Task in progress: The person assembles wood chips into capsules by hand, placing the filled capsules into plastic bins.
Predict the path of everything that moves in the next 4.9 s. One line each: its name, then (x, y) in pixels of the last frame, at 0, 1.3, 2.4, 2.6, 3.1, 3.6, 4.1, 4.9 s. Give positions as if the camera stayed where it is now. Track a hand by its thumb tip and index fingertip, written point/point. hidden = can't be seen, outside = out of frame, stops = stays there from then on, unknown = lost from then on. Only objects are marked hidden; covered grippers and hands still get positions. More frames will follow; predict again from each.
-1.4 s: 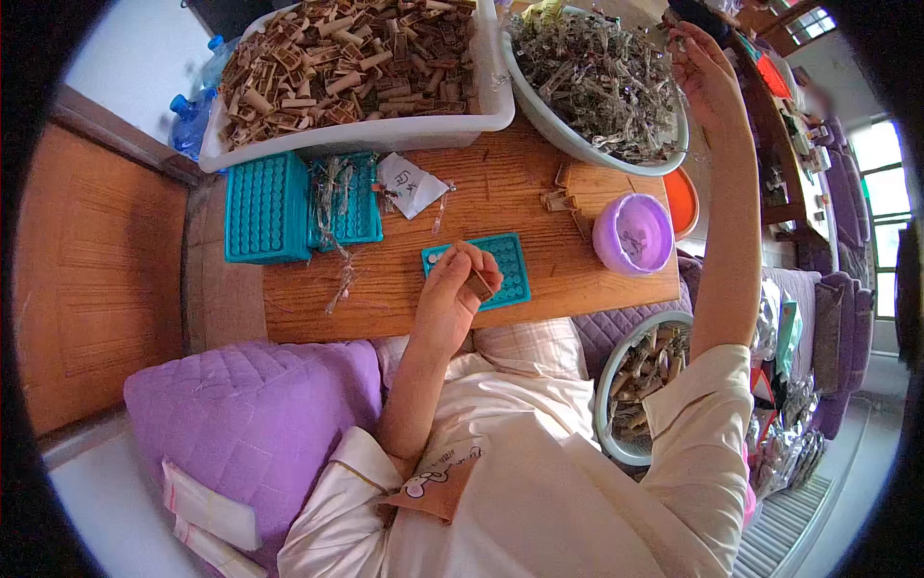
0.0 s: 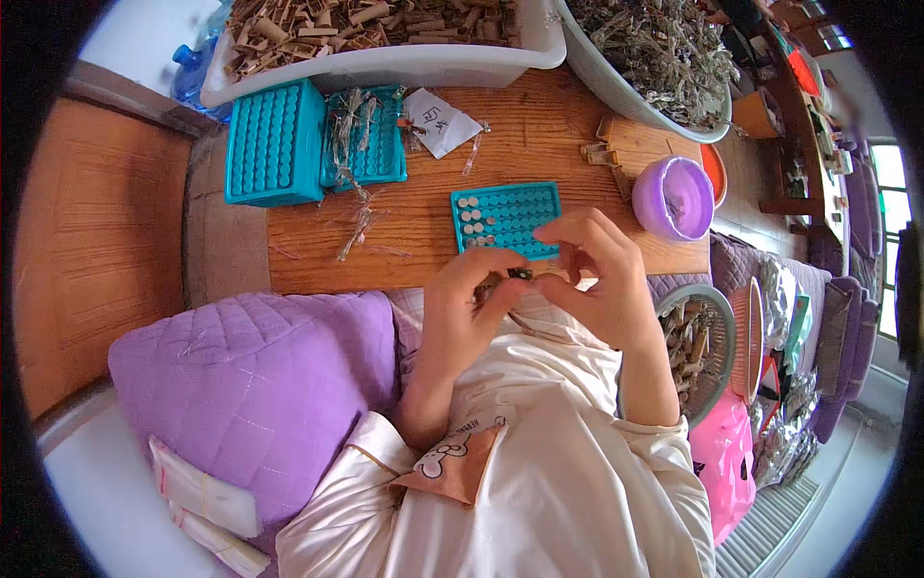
brown cork-shaped casing half: (487, 288) (496, 262) (483, 246) (476, 245) (474, 233) (465, 228) (442, 254) (435, 257)
LED wire string with switch module: (520, 273) (524, 274) (496, 269) (489, 264) (481, 244) (473, 235) hidden hidden
left hand: (522, 283)/(515, 261) (508, 287)/(492, 225) (474, 247)/(481, 212) (468, 246)/(467, 207) (463, 227)/(469, 201) (469, 237)/(461, 207) (438, 246)/(443, 221) (433, 247)/(446, 231)
right hand: (544, 282)/(547, 237) (539, 284)/(549, 269) (514, 279)/(512, 249) (507, 271)/(516, 232) (506, 261)/(503, 222) (490, 239)/(484, 208) (498, 221)/(497, 209) (482, 201)/(475, 183)

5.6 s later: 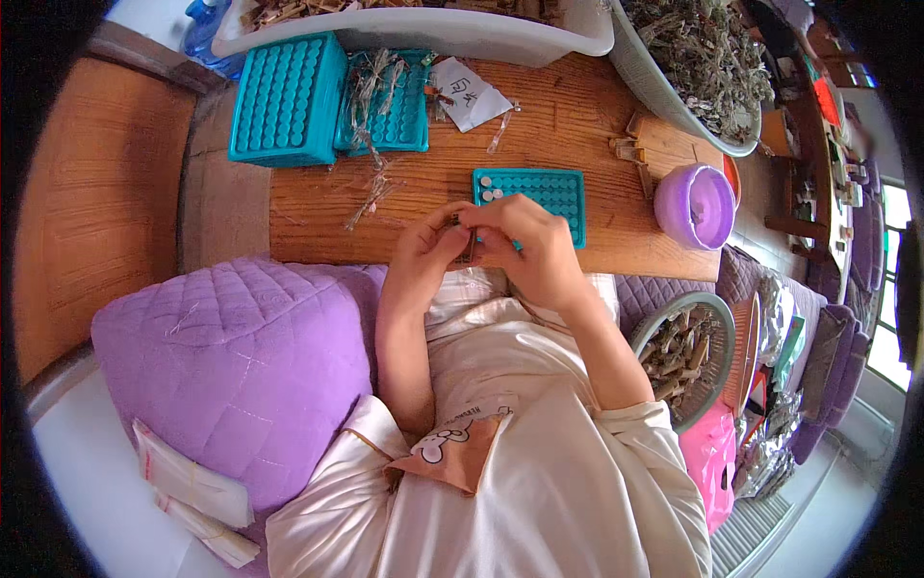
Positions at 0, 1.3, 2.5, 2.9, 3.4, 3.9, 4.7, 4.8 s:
brown cork-shaped casing half: (465, 243) (505, 268) (471, 249) (471, 239) (472, 236) (498, 257) (461, 239) (456, 238)
brown casing cover: (645, 179) (645, 179) (617, 194) (550, 229) (500, 244) (499, 246) (483, 231) (478, 230)
LED wire string with switch module: hidden hidden hidden hidden (484, 243) (478, 212) (508, 236) (510, 233)
left hand: (462, 228)/(475, 210) (509, 284)/(517, 254) (471, 234)/(484, 215) (467, 231)/(478, 200) (473, 251)/(464, 196) (514, 267)/(509, 226) (428, 246)/(478, 208) (423, 240)/(477, 205)
right hand: (487, 233)/(476, 218) (523, 262)/(522, 237) (605, 209)/(618, 199) (551, 252)/(555, 217) (504, 269)/(509, 236) (494, 279)/(500, 243) (697, 209)/(698, 197) (694, 206)/(692, 197)

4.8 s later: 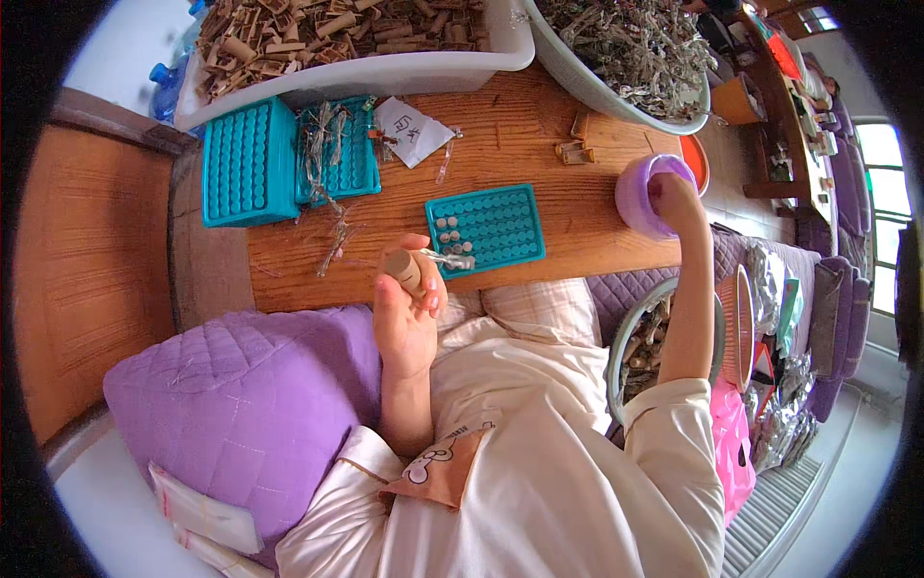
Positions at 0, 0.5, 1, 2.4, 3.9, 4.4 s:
brown cork-shaped casing half: (403, 273) (420, 264) (428, 264) (460, 269) (513, 283) (556, 315)
brown casing cover: (409, 266) (427, 262) (438, 267) (468, 274) (514, 283) (559, 314)
LED wire string with switch module: (452, 260) (464, 262) (468, 277) (496, 318) (529, 334) hidden
left hand: (371, 281)/(419, 239) (400, 275)/(409, 230) (399, 267)/(417, 228) (432, 259)/(462, 235) (501, 262)/(523, 248) (552, 299)/(568, 271)
right hand: (655, 192)/(652, 183) (654, 179)/(651, 168) (679, 178)/(673, 169) (650, 183)/(645, 174) (529, 264)/(531, 259) (580, 300)/(565, 270)

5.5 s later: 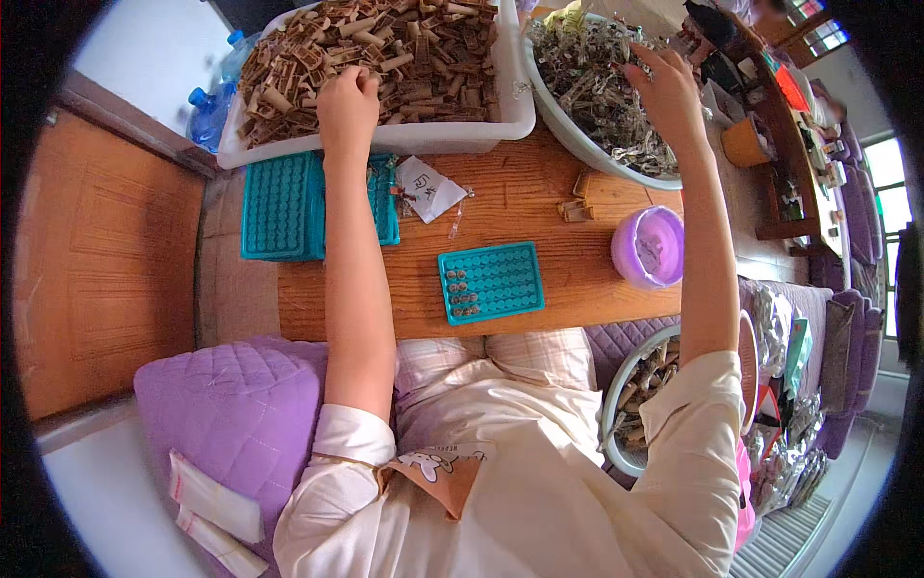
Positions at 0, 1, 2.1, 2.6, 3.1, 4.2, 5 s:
second brown cork-shaped casing half: (361, 78) (433, 185) (469, 320) (481, 305) (495, 305) (469, 279) (414, 305)
second LED wire string with switch module: (635, 65) (562, 217) (527, 315) (507, 311) (506, 314) (487, 289) (438, 296)
left hand: (374, 78)/(366, 76) (465, 196)/(447, 167) (504, 322)/(508, 286) (498, 333)/(491, 277) (508, 329)/(503, 277) (450, 280)/(456, 245) (411, 303)/(409, 274)
right hand: (637, 68)/(640, 55) (568, 236)/(575, 208) (524, 323)/(542, 303) (519, 318)/(521, 312) (515, 326)/(517, 318) (514, 303)/(510, 258) (479, 286)/(480, 272)

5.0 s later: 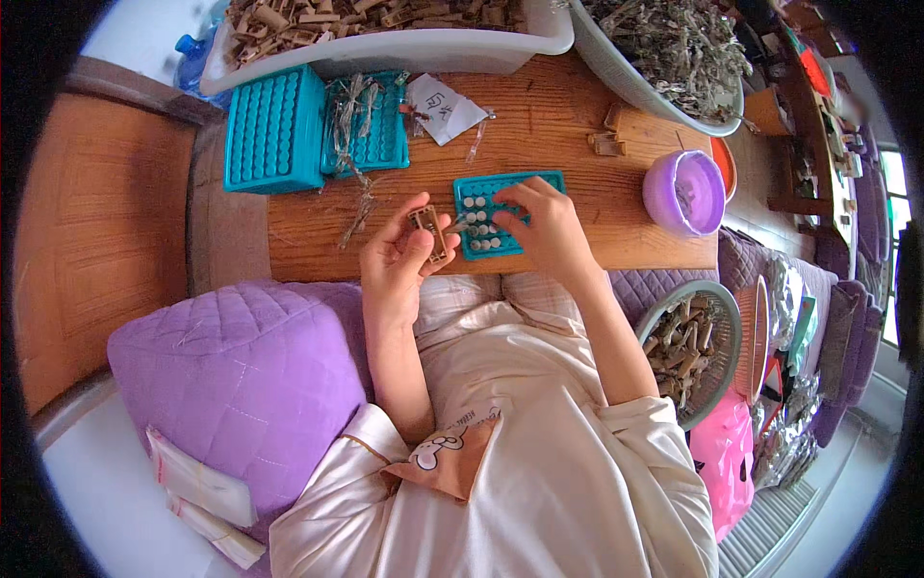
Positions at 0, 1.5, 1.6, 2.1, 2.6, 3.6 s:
second brown cork-shaped casing half: (429, 234) (454, 251) (454, 251) (442, 241) (464, 251) (496, 258)
second LED wire string with switch module: (458, 224) hidden hidden hidden hidden (529, 253)
second brown casing cover: (608, 146) (608, 146) (608, 146) (608, 146) (608, 146) (619, 171)
left hand: (427, 231)/(422, 198) (455, 248)/(462, 220) (456, 247)/(462, 219) (438, 227)/(450, 214) (469, 252)/(476, 226) (502, 252)/(506, 223)
right hand: (503, 216)/(504, 200) (481, 242)/(485, 224) (475, 243)/(473, 229) (492, 198)/(488, 179) (482, 247)/(488, 235) (597, 169)/(614, 152)

